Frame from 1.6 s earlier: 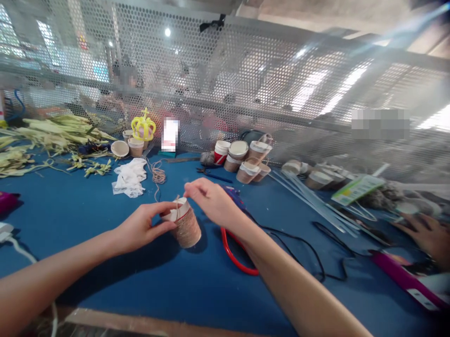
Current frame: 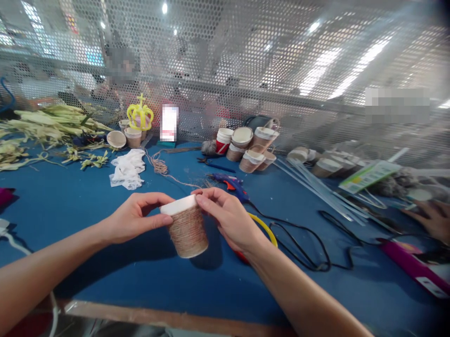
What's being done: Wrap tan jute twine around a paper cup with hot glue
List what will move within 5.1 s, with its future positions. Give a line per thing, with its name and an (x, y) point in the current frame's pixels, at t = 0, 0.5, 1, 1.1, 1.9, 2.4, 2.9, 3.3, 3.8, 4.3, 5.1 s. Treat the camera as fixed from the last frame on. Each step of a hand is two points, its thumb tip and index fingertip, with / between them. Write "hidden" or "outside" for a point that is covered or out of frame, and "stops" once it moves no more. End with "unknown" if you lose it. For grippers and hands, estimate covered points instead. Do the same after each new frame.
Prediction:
twine-wrapped paper cup: (186, 227) (185, 230) (182, 229) (182, 231) (186, 226) (185, 222) (184, 222) (191, 237) (196, 236) (188, 213) (187, 206)
tan jute twine: (160, 167) (161, 166) (159, 168) (159, 169) (159, 169) (159, 169) (158, 168) (170, 167) (162, 160) (165, 165) (165, 165)
left hand: (173, 218)/(179, 211) (166, 214)/(173, 205) (170, 220)/(177, 205) (174, 224)/(179, 209) (188, 220)/(189, 220) (181, 220)/(181, 221) (181, 216)/(181, 221) (185, 232)/(181, 240) (191, 224)/(180, 226) (183, 207)/(177, 213) (179, 204)/(174, 210)
right hand: (196, 196)/(201, 202) (199, 200)/(204, 204) (193, 208)/(200, 208) (190, 211)/(197, 212) (190, 212)/(196, 219) (191, 206)/(196, 214) (191, 206)/(196, 210) (177, 165)/(178, 170) (162, 151)/(164, 153) (228, 178)/(227, 176) (219, 201)/(218, 205)

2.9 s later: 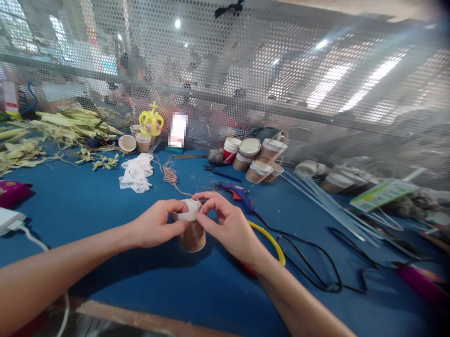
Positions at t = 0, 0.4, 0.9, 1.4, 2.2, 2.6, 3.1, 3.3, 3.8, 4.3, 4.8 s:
twine-wrapped paper cup: (191, 228) (198, 245) (203, 244) (196, 220) (194, 213) stops
blue hot glue gun: (238, 192) (238, 192) (238, 192) (237, 192) (245, 199) (239, 216) (235, 221) (233, 223) (236, 220) stops
tan jute twine: (169, 174) (180, 174) (171, 166) (174, 171) stops
left hand: (188, 222)/(188, 228) (192, 239)/(189, 247) (199, 231)/(188, 232) (191, 214)/(184, 219) (187, 211)/(181, 217) (187, 210)/(184, 217) stops
right hand: (199, 213)/(204, 218) (186, 172)/(186, 177) (171, 157)/(173, 159) (235, 187)/(233, 185) (227, 211)/(226, 214) (229, 223)/(224, 228) (225, 226)/(223, 233) (226, 227)/(223, 233) (230, 226)/(225, 234) (231, 224)/(228, 235) (230, 224)/(224, 233)

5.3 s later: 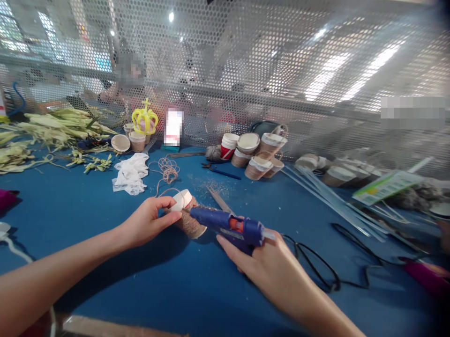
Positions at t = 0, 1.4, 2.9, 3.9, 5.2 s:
blue hot glue gun: (231, 226) (237, 220) (241, 209) (242, 212) (241, 217)
right hand: (223, 231)/(221, 241) (229, 230)/(229, 240) (227, 222)/(251, 246) (228, 224)/(252, 251) (226, 230)/(243, 249)

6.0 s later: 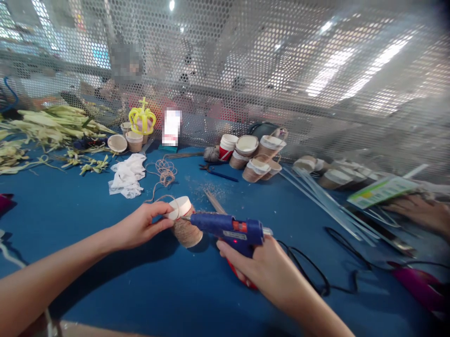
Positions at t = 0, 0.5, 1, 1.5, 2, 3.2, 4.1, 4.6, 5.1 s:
twine-wrapped paper cup: (185, 224) (185, 221) (186, 222) (187, 230) (188, 228) (188, 235) (186, 236) (179, 241) (182, 241)
blue hot glue gun: (232, 229) (247, 186) (229, 187) (229, 193) stops
left hand: (174, 219)/(175, 225) (174, 218)/(176, 222) (174, 218)/(177, 220) (175, 221)/(179, 220) (176, 219)/(182, 219) (174, 227)/(176, 232) (174, 234)/(180, 223) (180, 235)/(177, 235) (180, 239)/(174, 236)
right hand: (216, 241)/(227, 256) (239, 192)/(241, 202) (224, 181)/(224, 181) (175, 196)/(174, 201) (202, 198)/(205, 205) (197, 202)/(199, 208) (195, 206)/(202, 211) (188, 215)/(194, 224) (188, 215)/(196, 224)

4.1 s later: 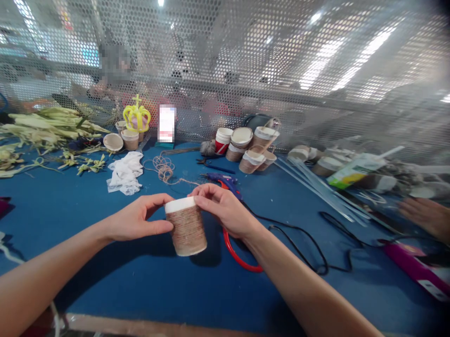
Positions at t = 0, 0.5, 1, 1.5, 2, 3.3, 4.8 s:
twine-wrapped paper cup: (186, 227) (180, 232) (182, 232) (180, 235) (190, 241) (187, 224) (184, 218)
blue hot glue gun: (227, 183) (227, 183) (227, 183) (227, 183) hidden (240, 170) (230, 224)
left hand: (174, 225)/(180, 215) (180, 226)/(178, 227) (181, 230)/(175, 228) (176, 225)/(173, 230) (184, 237)/(177, 242) (179, 219)/(175, 225) (175, 215)/(175, 222)
right hand: (194, 197)/(201, 201) (187, 206)/(193, 215) (187, 206)/(195, 214) (182, 212)/(188, 218) (156, 148)/(156, 153) (229, 183)/(233, 192) (217, 230)/(219, 236)

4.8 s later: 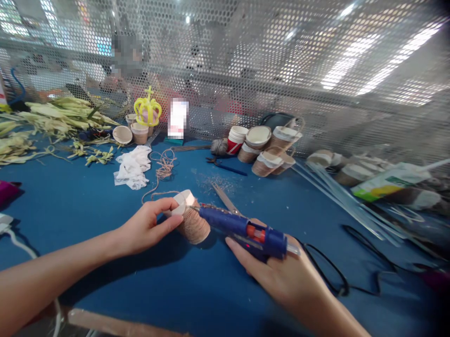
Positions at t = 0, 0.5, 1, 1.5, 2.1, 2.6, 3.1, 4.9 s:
blue hot glue gun: (246, 232) (243, 237) (248, 228) (245, 234) (247, 227) (248, 226) (248, 226) (247, 223)
left hand: (183, 215)/(182, 222) (183, 217)/(189, 216) (179, 219)/(187, 200) (178, 221)/(187, 201) (177, 224)/(188, 201) stops
right hand: (229, 236)/(230, 243) (227, 240)/(230, 249) (232, 230)/(230, 241) (231, 234)/(231, 246) (232, 230)/(230, 239) (230, 231)/(226, 235) (230, 232)/(230, 240) (232, 234)/(228, 233)

